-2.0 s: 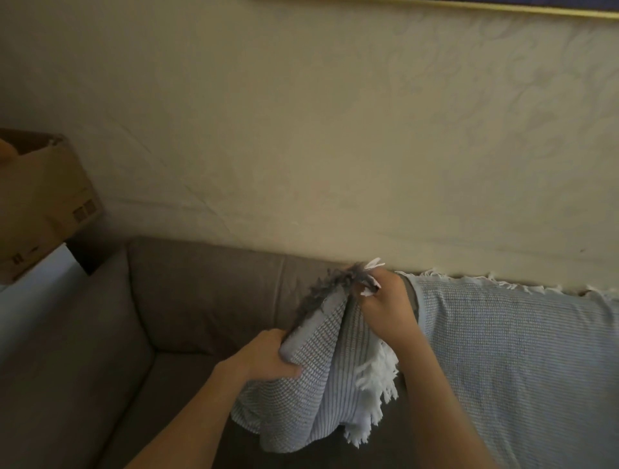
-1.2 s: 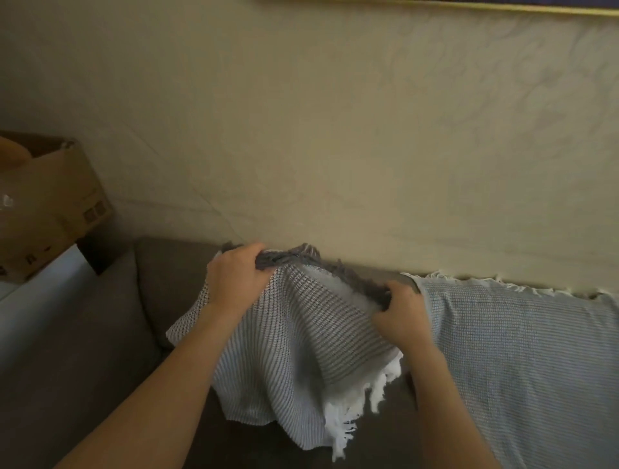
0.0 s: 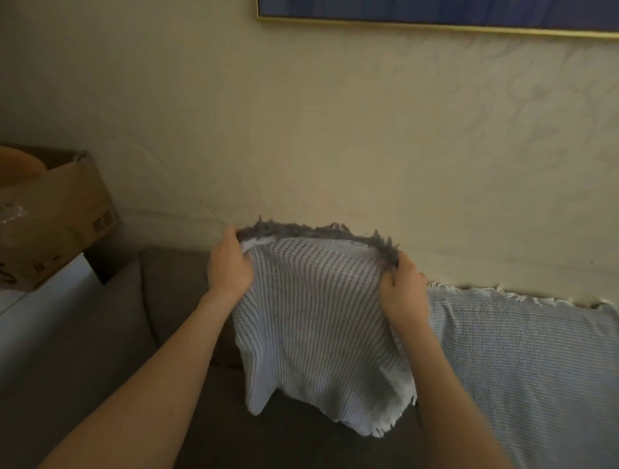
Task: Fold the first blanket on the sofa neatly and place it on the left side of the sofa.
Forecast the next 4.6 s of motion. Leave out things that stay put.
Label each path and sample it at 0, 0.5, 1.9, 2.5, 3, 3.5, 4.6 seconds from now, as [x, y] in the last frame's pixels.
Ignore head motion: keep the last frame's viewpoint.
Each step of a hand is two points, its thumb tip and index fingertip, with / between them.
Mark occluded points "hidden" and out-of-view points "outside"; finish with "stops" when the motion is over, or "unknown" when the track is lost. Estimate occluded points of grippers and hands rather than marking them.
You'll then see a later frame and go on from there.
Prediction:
gray woven fringed blanket: [319, 324] [317, 332] [321, 354] [309, 349] [309, 359] [313, 345] [322, 341]
left hand: [245, 250]/[243, 236] [257, 240]/[262, 231] [240, 243]/[243, 237] [223, 253]/[229, 258] [272, 289]/[239, 290] [254, 264]/[249, 256] [298, 315]/[335, 293]
right hand: [389, 265]/[386, 260] [400, 275]/[397, 262] [352, 379]/[353, 333] [349, 317]/[393, 315] [362, 299]/[383, 299] [382, 265]/[388, 275] [377, 237]/[378, 245]

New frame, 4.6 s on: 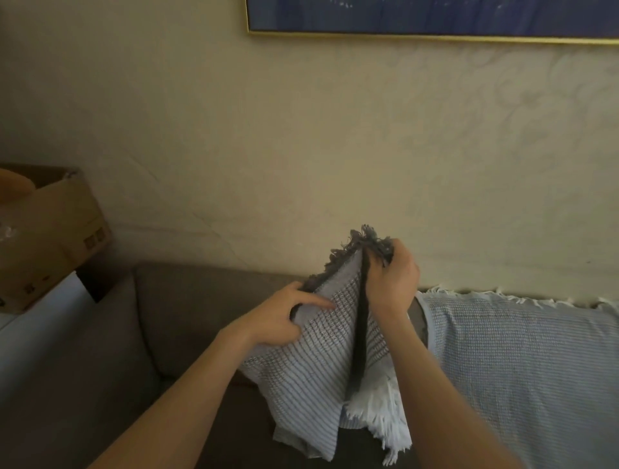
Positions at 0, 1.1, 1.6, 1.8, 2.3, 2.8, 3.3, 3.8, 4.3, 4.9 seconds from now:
gray woven fringed blanket: [324, 358] [330, 336] [323, 330] [313, 315] [285, 337] [295, 343] [304, 362] [299, 361] [282, 333] [290, 327]
left hand: [298, 331]/[336, 306] [299, 263]/[312, 259] [278, 234]/[283, 237] [268, 215]/[273, 215] [277, 226]/[279, 226] [255, 244]/[252, 248] [252, 275]/[245, 263] [248, 264]/[259, 262] [220, 233]/[230, 221] [224, 217]/[237, 213]
right hand: [376, 248]/[378, 256] [360, 251]/[363, 256] [346, 258]/[349, 241] [358, 259]/[343, 244] [298, 279]/[329, 287] [346, 276]/[344, 281] [362, 294]/[352, 303] [349, 308]/[361, 317] [359, 280]/[344, 281] [356, 255]/[363, 264]

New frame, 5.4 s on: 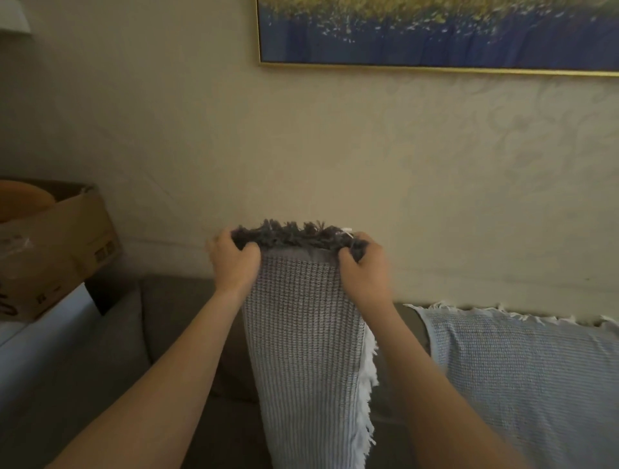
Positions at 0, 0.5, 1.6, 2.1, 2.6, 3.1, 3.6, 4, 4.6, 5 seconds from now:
gray woven fringed blanket: [309, 343] [335, 361] [305, 341] [302, 318] [305, 321] [329, 360] [322, 352] [316, 366] [299, 353] [308, 360]
left hand: [253, 245]/[251, 233] [334, 279]/[332, 275] [309, 240]/[319, 221] [260, 200]/[262, 195] [258, 227]/[251, 224] [272, 310]/[264, 329] [295, 306]/[300, 304] [279, 289]/[275, 296] [254, 272]/[240, 265] [270, 284]/[279, 272]
right hand: [347, 250]/[344, 255] [346, 273]/[325, 255] [323, 309]/[324, 288] [337, 371]/[345, 354] [342, 317]/[335, 322] [333, 277]/[329, 291] [366, 266]/[361, 270] [377, 276]/[375, 292] [364, 289]/[376, 281] [340, 296]/[349, 285]

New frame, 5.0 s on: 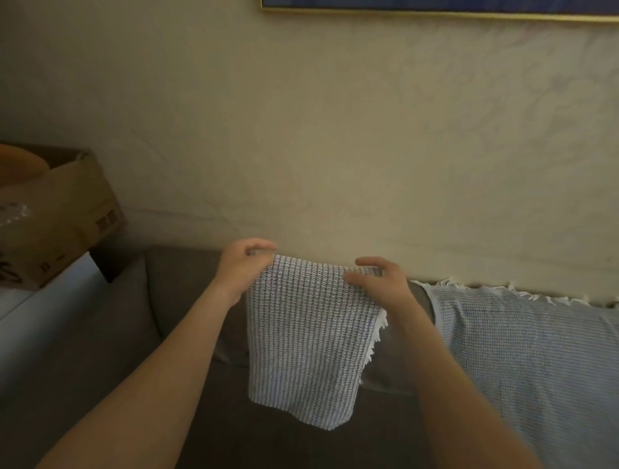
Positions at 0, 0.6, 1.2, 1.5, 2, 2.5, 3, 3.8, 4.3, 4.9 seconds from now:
gray woven fringed blanket: [309, 338] [307, 349] [335, 350] [338, 365] [309, 329] [319, 334] [342, 393] [318, 373] [301, 330] [309, 344]
left hand: [271, 260]/[281, 247] [282, 291]/[272, 284] [322, 316]/[319, 264] [343, 311]/[329, 293] [323, 273]/[313, 252] [253, 280]/[247, 262] [328, 375]/[331, 316] [319, 339]/[313, 323] [292, 266]/[263, 261] [277, 260]/[278, 261]
right hand: [345, 274]/[355, 262] [357, 314]/[371, 307] [321, 279]/[333, 279] [328, 294]/[345, 271] [334, 345]/[333, 323] [338, 330]/[335, 310] [324, 356]/[322, 336] [345, 290]/[340, 264] [360, 309]/[373, 324] [358, 303]/[344, 331]

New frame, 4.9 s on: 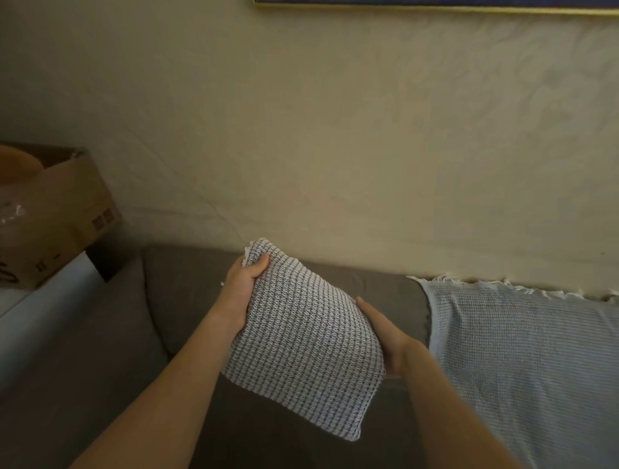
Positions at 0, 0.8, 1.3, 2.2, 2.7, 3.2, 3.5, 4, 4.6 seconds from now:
gray woven fringed blanket: [305, 338] [302, 328] [304, 311] [314, 325] [318, 305] [322, 332] [326, 334] [316, 338] [273, 325]
left hand: [271, 255]/[273, 257] [248, 273]/[255, 261] [278, 304]/[271, 274] [320, 311]/[315, 272] [312, 286]/[309, 260] [305, 298]/[325, 274] [315, 294]/[327, 271] [295, 281]/[310, 276] [262, 298]/[252, 281]
right hand: [353, 297]/[339, 325] [358, 296]/[352, 284] [346, 311]/[361, 280] [311, 286]/[319, 248] [351, 264]/[393, 243] [368, 298]/[344, 278] [372, 292]/[348, 271] [360, 292]/[353, 264] [299, 279]/[301, 265]

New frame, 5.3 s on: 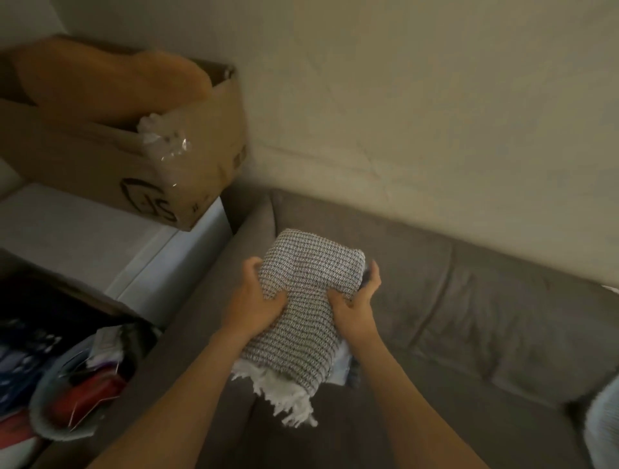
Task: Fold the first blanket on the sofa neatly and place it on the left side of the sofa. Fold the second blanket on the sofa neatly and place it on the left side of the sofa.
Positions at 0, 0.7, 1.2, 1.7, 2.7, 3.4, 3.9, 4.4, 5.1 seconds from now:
gray woven fringed blanket: [302, 311] [212, 302] [213, 307] [221, 295] [221, 295] hidden hidden hidden hidden
gray woven fringed blanket: [605, 425] [605, 425] [605, 425] [605, 425] [605, 425] [605, 425] [605, 425] [605, 425] outside
left hand: [289, 291]/[265, 260] [211, 298]/[195, 272] [226, 305]/[198, 269] [228, 301]/[217, 279] outside outside outside outside outside
right hand: [332, 291]/[369, 260] [210, 289]/[225, 261] [214, 296]/[216, 258] [250, 297]/[249, 289] outside outside outside outside outside

